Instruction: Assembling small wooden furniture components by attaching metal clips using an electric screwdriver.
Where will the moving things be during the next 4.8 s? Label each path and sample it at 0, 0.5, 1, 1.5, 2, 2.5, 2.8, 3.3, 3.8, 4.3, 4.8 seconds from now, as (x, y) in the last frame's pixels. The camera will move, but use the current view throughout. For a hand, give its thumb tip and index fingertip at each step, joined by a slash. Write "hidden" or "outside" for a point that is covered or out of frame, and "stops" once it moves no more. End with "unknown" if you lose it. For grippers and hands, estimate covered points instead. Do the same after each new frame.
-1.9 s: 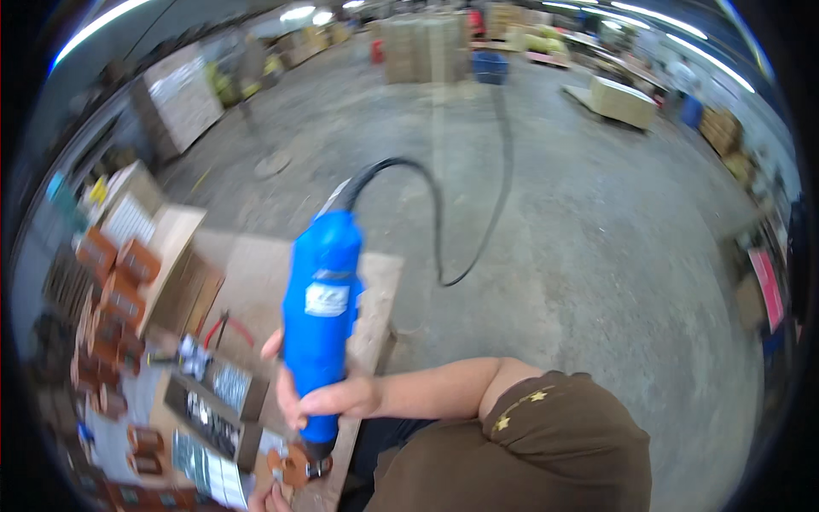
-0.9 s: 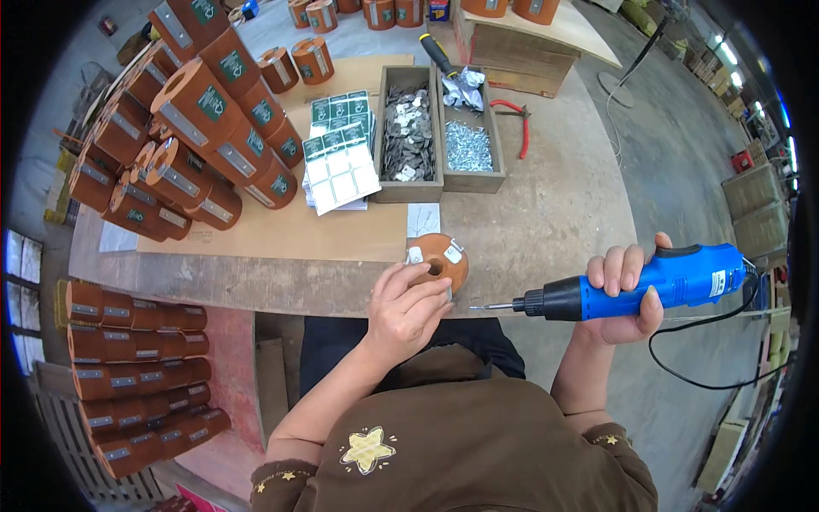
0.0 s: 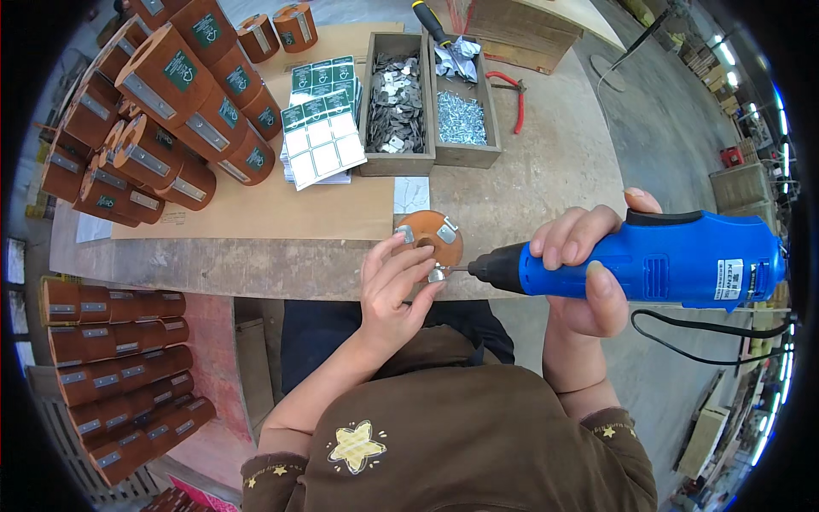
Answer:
blue electric screwdriver: (627, 262) (623, 252) (625, 264) (629, 239) (619, 231) (586, 184) (461, 150) (454, 150) (556, 197) (591, 185) (602, 187)
brown wooden cylinder with metal clips: (429, 244) (428, 243) (429, 243) (426, 242) (425, 242) (423, 237) (419, 266) (412, 257) (420, 249) (426, 243) (426, 239)
left hand: (433, 284)/(429, 264) (434, 282)/(429, 266) (435, 282)/(430, 263) (434, 281)/(431, 261) (432, 282)/(429, 264) (433, 278)/(428, 258) (413, 264)/(402, 256) (409, 247)/(401, 241) (445, 280)/(432, 267) (441, 280)/(429, 262) (439, 270)/(433, 260)
right hand: (600, 273)/(637, 176) (535, 269)/(587, 161) (492, 286)/(545, 174) (490, 268)/(534, 163) (471, 266)/(507, 166) (453, 260)/(459, 204) (423, 241)/(448, 125) (419, 250)/(447, 141) (451, 264)/(480, 168) (461, 237)/(485, 157) (462, 234)/(500, 137)

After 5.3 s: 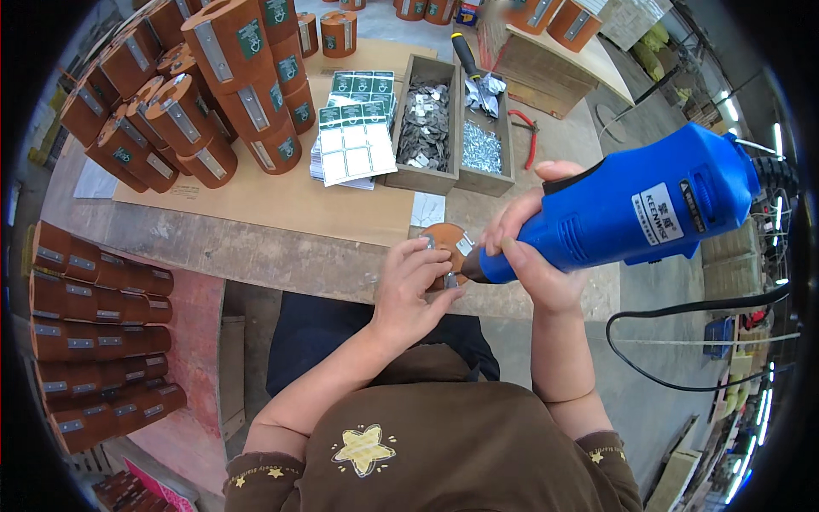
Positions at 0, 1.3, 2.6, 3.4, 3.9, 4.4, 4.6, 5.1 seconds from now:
blue electric screwdriver: (614, 214) (594, 205) (560, 216) (568, 208) (588, 207) (592, 200) (607, 206) (572, 240)
right hand: (501, 239)/(543, 160) (510, 224)/(542, 158) (512, 225)/(544, 153) (491, 229)/(532, 168) (476, 241)/(519, 176) (468, 242)/(503, 177) (513, 228)/(544, 165) (575, 229)/(571, 212)

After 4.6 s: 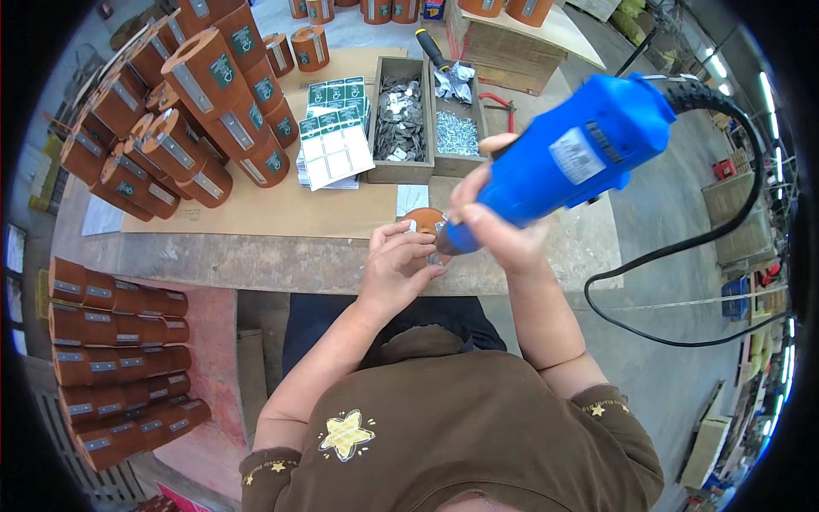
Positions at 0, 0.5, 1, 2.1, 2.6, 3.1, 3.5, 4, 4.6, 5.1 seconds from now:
blue electric screwdriver: (550, 166) (571, 204) (562, 199) (546, 196) (544, 184) (521, 164) stops
black and yellow hand screwdriver: (434, 54) (434, 54) (434, 54) (434, 54) (434, 54) (434, 54) (435, 51) (459, 41) (508, 224) (506, 234)
brown wooden cylinder with metal clips: (426, 232) (425, 239) (424, 241) (428, 243) (422, 253) (426, 253) (427, 260) (428, 261) (428, 241) (429, 241)
left hand: (436, 273)/(430, 251) (430, 272)/(426, 253) (424, 273)/(423, 257) (419, 281)/(428, 259) (414, 286)/(419, 267) (427, 285)/(415, 277) (426, 288)/(421, 283) (433, 293)/(421, 282) (427, 280)/(424, 252) (426, 279)/(427, 252)
right hand: (471, 205)/(495, 140) (559, 203)/(555, 186) (543, 213)/(535, 196) (550, 213)/(542, 194) (527, 194)/(545, 190) (513, 147)/(519, 143) (424, 51)/(440, 43) (450, 32)/(464, 21) (520, 214)/(543, 205) (507, 218)/(534, 212)

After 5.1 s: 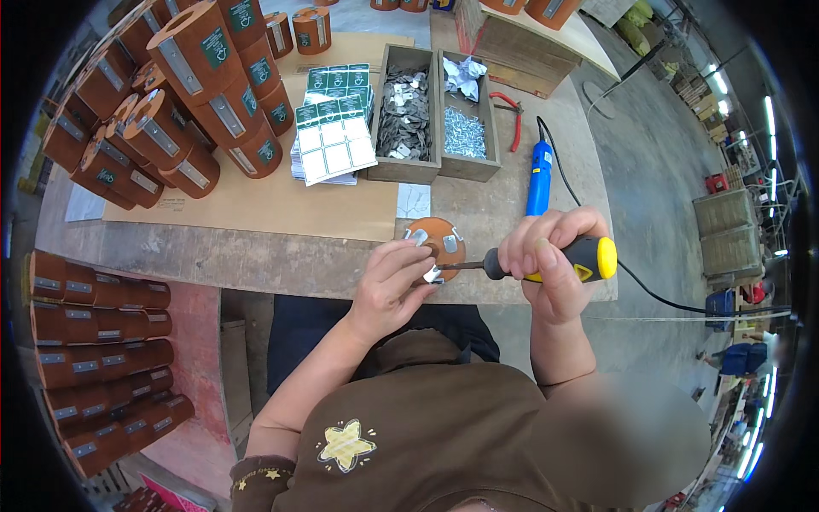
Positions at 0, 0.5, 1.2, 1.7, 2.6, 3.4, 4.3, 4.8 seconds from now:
black and yellow hand screwdriver: (537, 262) (532, 263) (520, 244) (519, 240) (582, 231) (470, 33) (443, 57) (452, 62)
right hand: (535, 242)/(563, 237) (524, 262)/(550, 246) (487, 242)/(527, 205) (513, 225)/(549, 202) (621, 216)/(629, 204) (447, 22)/(467, 8) (442, 73)/(445, 68) (496, 188)/(497, 181)

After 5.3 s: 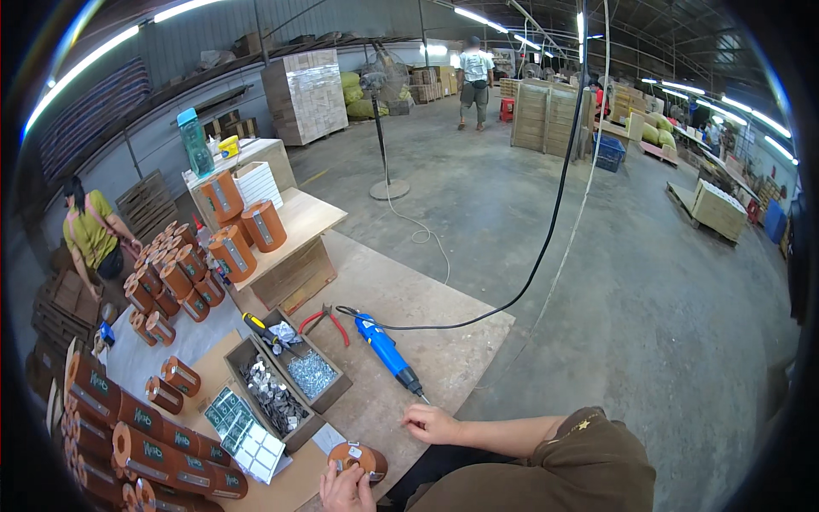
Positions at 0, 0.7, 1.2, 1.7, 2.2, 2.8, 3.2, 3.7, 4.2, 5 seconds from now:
brown wooden cylinder with metal clips: (357, 465) (358, 457) (208, 483) hidden (287, 472) (192, 339) (194, 362) (188, 365) stops
left hand: (366, 475)/(359, 470) (382, 470)/(356, 458) (258, 510)/(203, 498) unknown
right hand: (410, 425)/(406, 423) (416, 413)/(414, 415) (417, 409)/(415, 410) (410, 419)/(406, 419) (315, 492)/(256, 447) (197, 355)/(182, 311) (199, 372)/(187, 338) (188, 358)/(175, 334) (369, 361)/(375, 353) (371, 370)/(360, 358)

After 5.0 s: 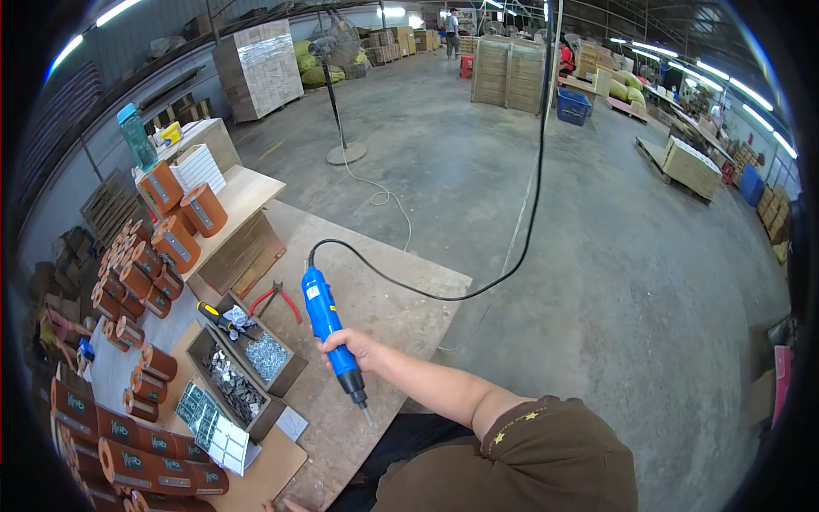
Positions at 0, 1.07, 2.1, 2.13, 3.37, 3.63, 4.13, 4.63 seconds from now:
blue electric screwdriver: (333, 335) (345, 343) (354, 333) (353, 334) (356, 342) (352, 340) stops
brown wooden cylinder with metal clips: (125, 463) (125, 463) (126, 461) (125, 460) (320, 443) (318, 439) (319, 449) (314, 455)
left hand: (283, 499)/(267, 502) (124, 483)/(99, 469) (136, 467)/(110, 457) (139, 466)/(111, 456) (345, 454)/(316, 449) (340, 450)/(313, 445) (341, 456)/(311, 449) (270, 371)/(271, 367)
right hand: (323, 348)/(314, 335) (337, 347)/(323, 343) (351, 328)/(335, 326) (351, 328)/(336, 326) (351, 336)/(334, 333) (349, 335)/(333, 332) (351, 340)/(333, 336) (345, 348)/(330, 345)

